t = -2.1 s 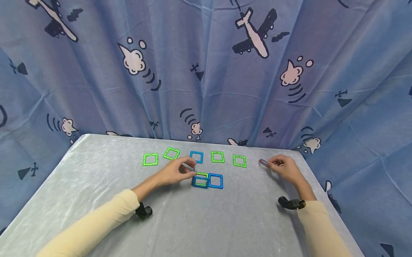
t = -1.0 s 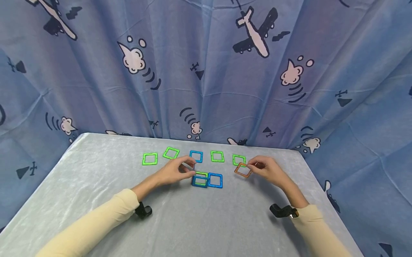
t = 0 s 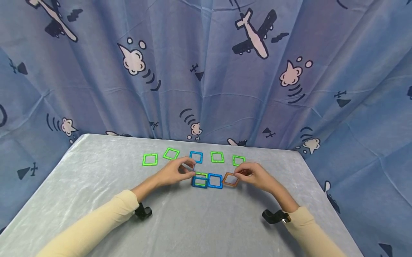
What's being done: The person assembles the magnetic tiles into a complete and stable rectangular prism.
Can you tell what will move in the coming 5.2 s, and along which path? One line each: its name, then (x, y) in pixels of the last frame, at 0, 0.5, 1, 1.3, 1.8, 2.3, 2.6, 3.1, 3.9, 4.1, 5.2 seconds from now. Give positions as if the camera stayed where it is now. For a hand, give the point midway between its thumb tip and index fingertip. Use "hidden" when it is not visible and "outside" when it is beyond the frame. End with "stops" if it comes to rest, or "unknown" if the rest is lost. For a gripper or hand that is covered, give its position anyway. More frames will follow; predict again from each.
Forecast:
orange square magnetic tile: (231, 180) (227, 184) (224, 185) (220, 185) (217, 182) (216, 183) (215, 183) (216, 183) (216, 183) (216, 184) (206, 195)
right hand: (242, 175) (238, 179) (234, 181) (230, 181) (226, 181) (225, 180) (226, 180) (230, 179) (228, 177) (228, 179) (225, 194)

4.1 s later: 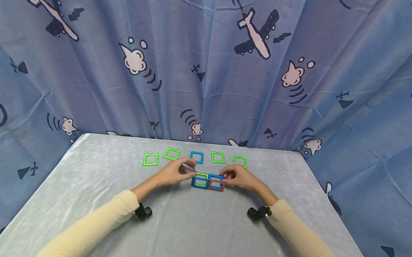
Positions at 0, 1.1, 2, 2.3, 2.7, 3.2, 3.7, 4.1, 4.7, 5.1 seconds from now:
orange square magnetic tile: (216, 185) (207, 196) (194, 194) (191, 193) (188, 192) stops
blue, green and purple tile assembly: (205, 179) (202, 184) (198, 185) (196, 185) stops
right hand: (228, 179) (226, 195) (217, 200) (214, 201) (211, 201) (209, 200) (217, 187) (239, 168) (250, 163) (248, 164)

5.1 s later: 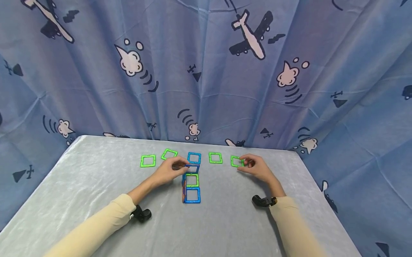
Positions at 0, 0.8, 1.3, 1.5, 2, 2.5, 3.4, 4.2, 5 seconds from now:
green square magnetic tile: (237, 162) (237, 162) (238, 163) (238, 163) (238, 165) (233, 171) (224, 178) (216, 181) (210, 178)
right hand: (245, 164) (243, 167) (244, 167) (244, 166) (245, 165) (241, 168) (233, 173) (227, 176) (219, 173)

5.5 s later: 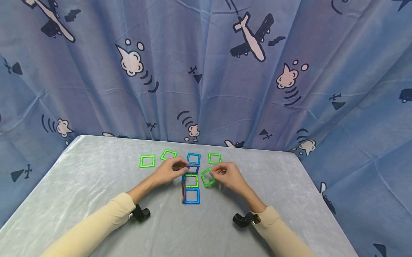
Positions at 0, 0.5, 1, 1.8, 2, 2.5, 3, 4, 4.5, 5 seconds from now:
green square magnetic tile: (209, 178) (206, 177) (204, 177) (202, 177) stops
right hand: (218, 173) (215, 173) (212, 173) (210, 173) (209, 172) (207, 172) (207, 172) (219, 167) (228, 162) (225, 162)

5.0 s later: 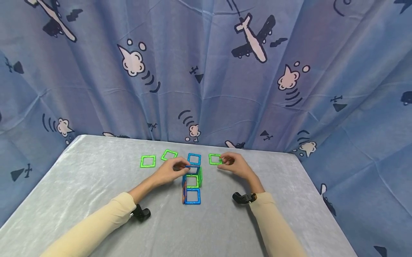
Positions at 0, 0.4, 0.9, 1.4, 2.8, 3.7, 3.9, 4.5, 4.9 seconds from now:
green square magnetic tile: (215, 159) (215, 159) (215, 159) (216, 160) (223, 169) (219, 177) (219, 180) (216, 189) (213, 191)
right hand: (226, 162) (223, 162) (220, 164) (221, 163) (230, 163) (228, 172) (228, 174) (225, 182) (222, 185)

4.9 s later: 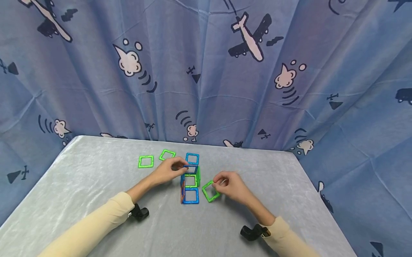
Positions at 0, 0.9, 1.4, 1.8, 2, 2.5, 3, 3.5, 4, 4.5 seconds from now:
green square magnetic tile: (211, 191) (207, 192) (205, 192) (203, 192) stops
right hand: (220, 185) (215, 185) (212, 185) (210, 184) (209, 185) (207, 184) (206, 184) (206, 186) (205, 189) (206, 194)

